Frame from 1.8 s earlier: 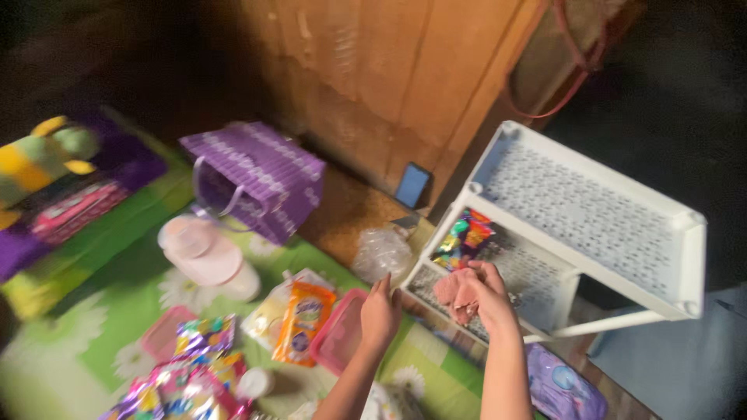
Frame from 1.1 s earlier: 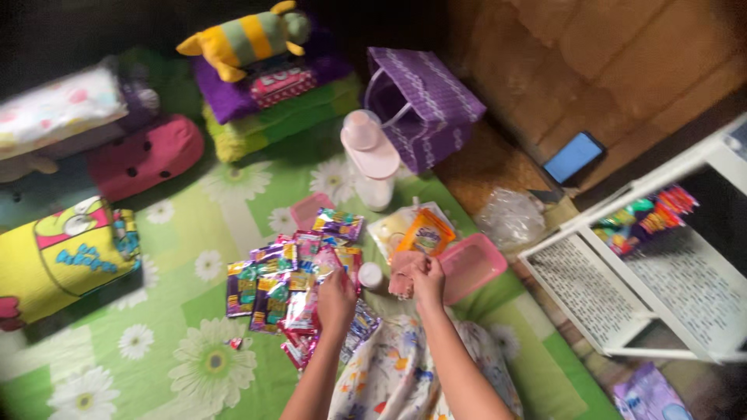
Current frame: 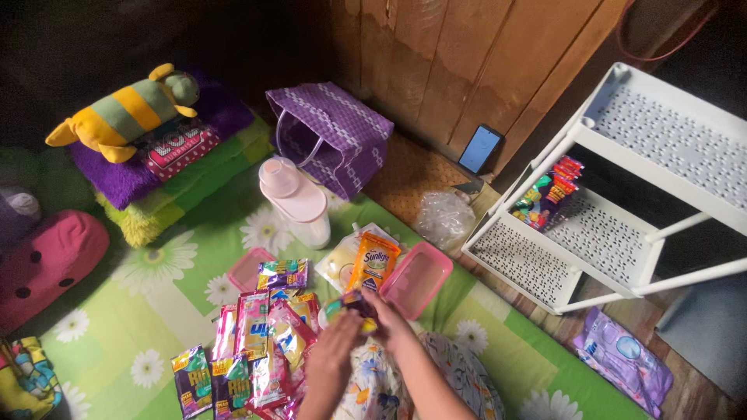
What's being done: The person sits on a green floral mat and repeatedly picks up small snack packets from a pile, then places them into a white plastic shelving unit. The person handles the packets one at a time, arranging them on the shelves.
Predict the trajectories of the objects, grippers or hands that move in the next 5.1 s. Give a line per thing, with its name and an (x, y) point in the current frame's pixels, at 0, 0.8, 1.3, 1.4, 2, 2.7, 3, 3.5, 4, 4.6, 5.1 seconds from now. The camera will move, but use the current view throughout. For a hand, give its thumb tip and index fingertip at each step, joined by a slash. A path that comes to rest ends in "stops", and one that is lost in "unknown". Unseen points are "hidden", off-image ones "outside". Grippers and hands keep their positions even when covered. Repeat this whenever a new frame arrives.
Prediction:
pink wiping cloth: (385, 302) (415, 291) (434, 287) (445, 296) (502, 285) (559, 275) (600, 228) (589, 220) (559, 227) (366, 312) (343, 315)
purple and green foil packet: (351, 312) (402, 300) (414, 307) (418, 292) (449, 278) (548, 241) (594, 207) (568, 207) (586, 193) stops
purple and green foil packet: (231, 386) (231, 386) (231, 386) (231, 386) (231, 386) hidden hidden hidden hidden (224, 389) (230, 367)
left hand: (341, 341)/(353, 316) (373, 289)/(397, 275) (389, 286)/(413, 272) (389, 278)/(419, 266) (403, 260)/(425, 239) (502, 254)/(493, 238) (513, 253)/(508, 236) (486, 255)/(482, 244) (443, 272)/(441, 263) (264, 365)/(242, 362) (246, 365)/(230, 371)
right hand: (366, 294)/(359, 299) (405, 320)/(399, 290) (423, 314)/(419, 282) (428, 318)/(424, 287) (463, 308)/(459, 286) (569, 244)/(573, 251) (608, 194)/(610, 194) (607, 180)/(616, 176) (566, 227)/(579, 218) (370, 309)/(371, 299) (352, 312)/(350, 296)

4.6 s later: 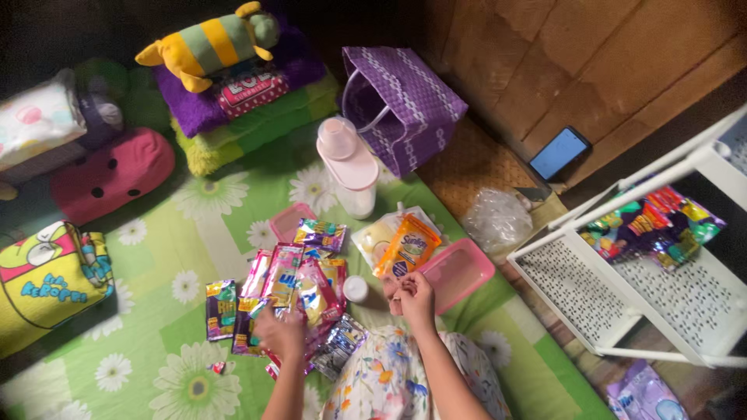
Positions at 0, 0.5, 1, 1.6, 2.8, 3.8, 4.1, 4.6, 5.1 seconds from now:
pink wiping cloth: (394, 293) (373, 289) (409, 295) (466, 305) hidden (657, 283) (644, 270) (657, 279) (487, 295)
purple and green foil packet: (250, 325) (260, 307) (330, 295) (436, 277) (497, 285) (677, 249) (659, 242) (676, 245) (676, 245)
left hand: (288, 314)/(270, 305) (273, 309)/(258, 310) (385, 269)/(404, 256) (414, 274)/(445, 272) (473, 273)/(489, 279) (561, 277)/(559, 261) (542, 278)/(540, 262) (510, 292)/(511, 277) (381, 280)/(379, 269)
right hand: (400, 291)/(403, 281) (382, 288)/(383, 273) (404, 293)/(401, 263) (447, 326)/(438, 296) (497, 343)/(491, 316) (672, 252)/(676, 256) (663, 245)/(672, 243) (665, 260)/(672, 258) (495, 282)/(498, 287)

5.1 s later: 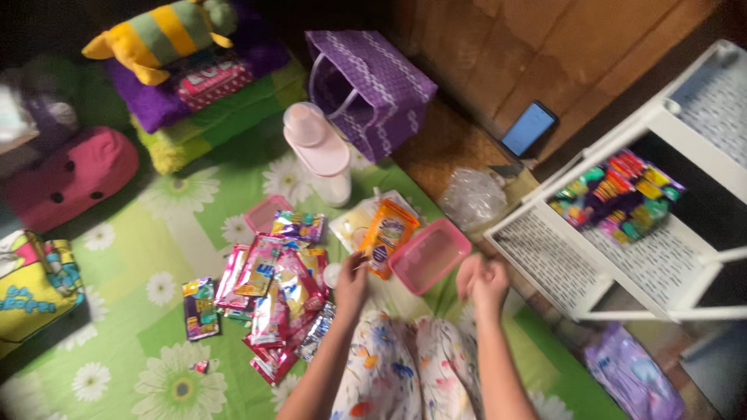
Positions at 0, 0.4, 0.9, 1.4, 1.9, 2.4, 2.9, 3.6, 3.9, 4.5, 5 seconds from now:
pink wiping cloth: (469, 275) (451, 295) (442, 271) (450, 256) (485, 315) hidden hidden hidden hidden (490, 315) (484, 306)
purple and green foil packet: (298, 225) (298, 225) (309, 241) (423, 253) (469, 306) hidden hidden hidden (457, 297) (473, 279) (497, 287)
left hand: (364, 266)/(362, 255) (319, 237)/(320, 229) (307, 239)/(311, 238) (426, 291)/(433, 281) (435, 280)/(460, 272) (446, 287)/(466, 272) (435, 282)/(460, 271) (441, 284)/(470, 282) (434, 266)/(455, 267) (453, 269)/(456, 265) (452, 267)/(481, 265)
right hand: (477, 262)/(479, 267) (457, 283)/(458, 287) (448, 271)/(449, 262) (449, 267)/(451, 245) (478, 311)/(477, 290) (461, 304)/(467, 275) (451, 310)/(455, 281) (455, 304)/(455, 275) (471, 319)/(471, 295) (489, 323)/(483, 299) (450, 325)/(459, 294)

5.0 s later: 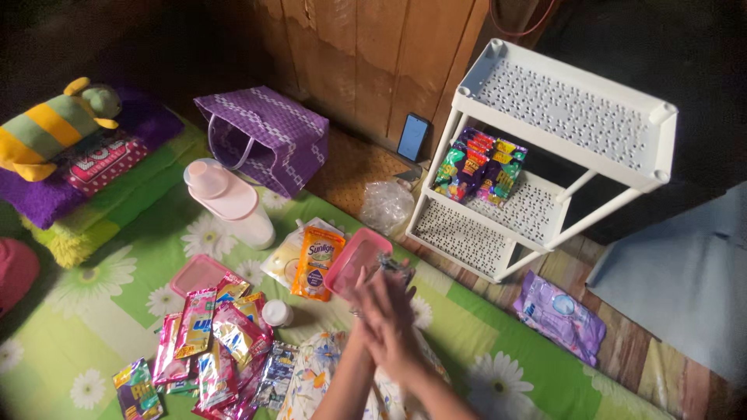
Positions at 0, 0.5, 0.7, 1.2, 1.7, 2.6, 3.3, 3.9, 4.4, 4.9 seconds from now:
pink wiping cloth: (391, 294) (409, 302) (416, 305) (432, 312) (496, 232) (499, 234) (506, 236) (426, 246) (268, 295) (221, 341)
purple and green foil packet: (394, 273) (394, 271) (395, 297) (434, 252) (500, 188) (488, 191) (501, 191) stops
left hand: (366, 271)/(391, 261) (368, 265)/(394, 263) (381, 267)/(411, 261) (421, 252)/(419, 224) (446, 233)/(450, 199) (431, 245)/(436, 215) (428, 248)/(434, 220) (383, 259)/(378, 239) (234, 317)/(220, 304) (187, 395)/(175, 390)
right hand: (367, 321)/(366, 290) (375, 315)/(374, 283) (394, 280)/(403, 251) (446, 268)/(436, 261) (500, 199)/(503, 196) (487, 206)/(495, 208) (497, 209)/(502, 206) (431, 243)/(431, 224) (273, 291)/(270, 280) (219, 341)/(217, 330)

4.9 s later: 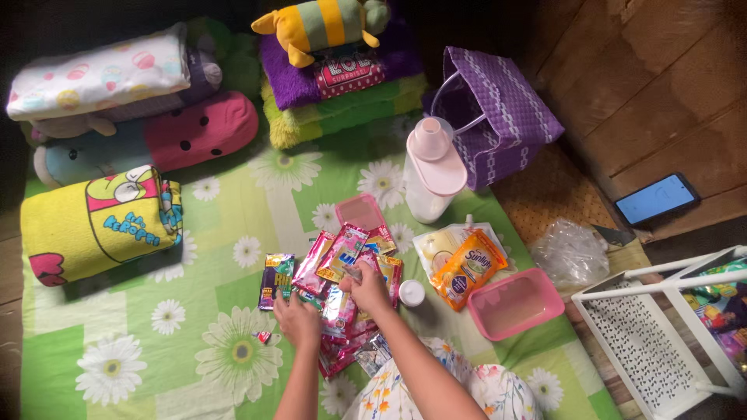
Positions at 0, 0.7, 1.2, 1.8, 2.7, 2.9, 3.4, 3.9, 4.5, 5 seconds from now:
pink wiping cloth: (351, 281) (361, 266) (424, 294) (548, 348) (548, 357) (548, 376) (542, 382) (582, 376) (561, 375) (591, 401)
purple and green foil packet: (277, 281) (336, 257) (466, 293) (525, 324) (536, 345) (539, 349) (541, 352) (553, 376) (577, 369) (599, 363)
left hand: (303, 303)/(296, 292) (352, 298)/(335, 276) (447, 279)/(447, 264) (493, 316)/(521, 313) (493, 329)/(519, 333) (497, 324)/(524, 332) (501, 318)/(527, 328) (522, 338)/(532, 341) (523, 334)/(540, 330) (545, 327)/(574, 334)
right hand: (350, 280)/(352, 269) (355, 264)/(360, 260) (464, 300)/(462, 288) (504, 359)/(518, 325) (510, 373)/(516, 341) (506, 386)/(514, 352) (504, 393)/(508, 360) (623, 385)/(589, 350) (550, 381)/(535, 349) (569, 417)/(562, 376)

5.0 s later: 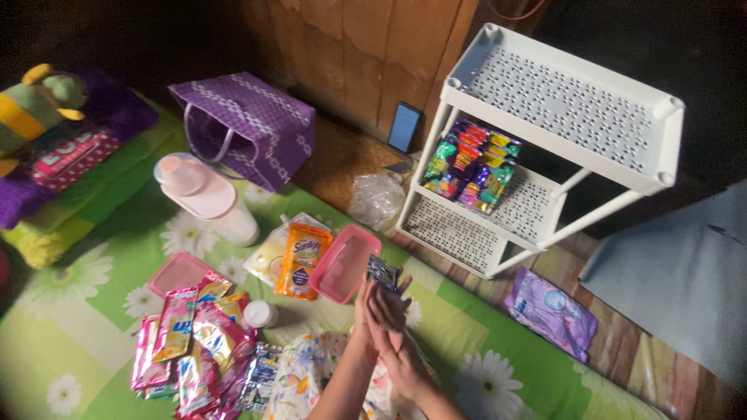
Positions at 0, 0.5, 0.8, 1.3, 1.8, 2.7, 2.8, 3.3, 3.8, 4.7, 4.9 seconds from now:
pink wiping cloth: (391, 309) (464, 302) (502, 231) (487, 227) (501, 237) (393, 253) (362, 269) (312, 308) (304, 302) (284, 287) (290, 308)
purple and green foil packet: (384, 278) (446, 251) (503, 184) (479, 187) (478, 194) stops
silver-backed foil packet: (261, 376) (261, 376) (261, 376) (261, 376) (261, 376) (261, 376) (261, 376) (261, 376) (272, 342) (274, 302) (275, 292)
left hand: (364, 274)/(388, 265) (432, 247)/(420, 217) (431, 242)/(419, 212) (407, 253)/(397, 227) (388, 260)/(379, 236) (326, 290)/(317, 276) (303, 304)/(295, 292) (266, 373)/(250, 363) (272, 342)/(268, 330) (275, 308)/(300, 290) (266, 302)/(294, 289)
right hand: (379, 333)/(368, 305) (448, 267)/(456, 266) (496, 197)/(499, 197) (477, 199)/(486, 202) (480, 219)/(490, 222) (388, 241)/(392, 234) (360, 253)/(363, 250) (313, 301)/(311, 291) (299, 303)/(286, 293) (282, 303)/(270, 282) (283, 339)/(273, 319)

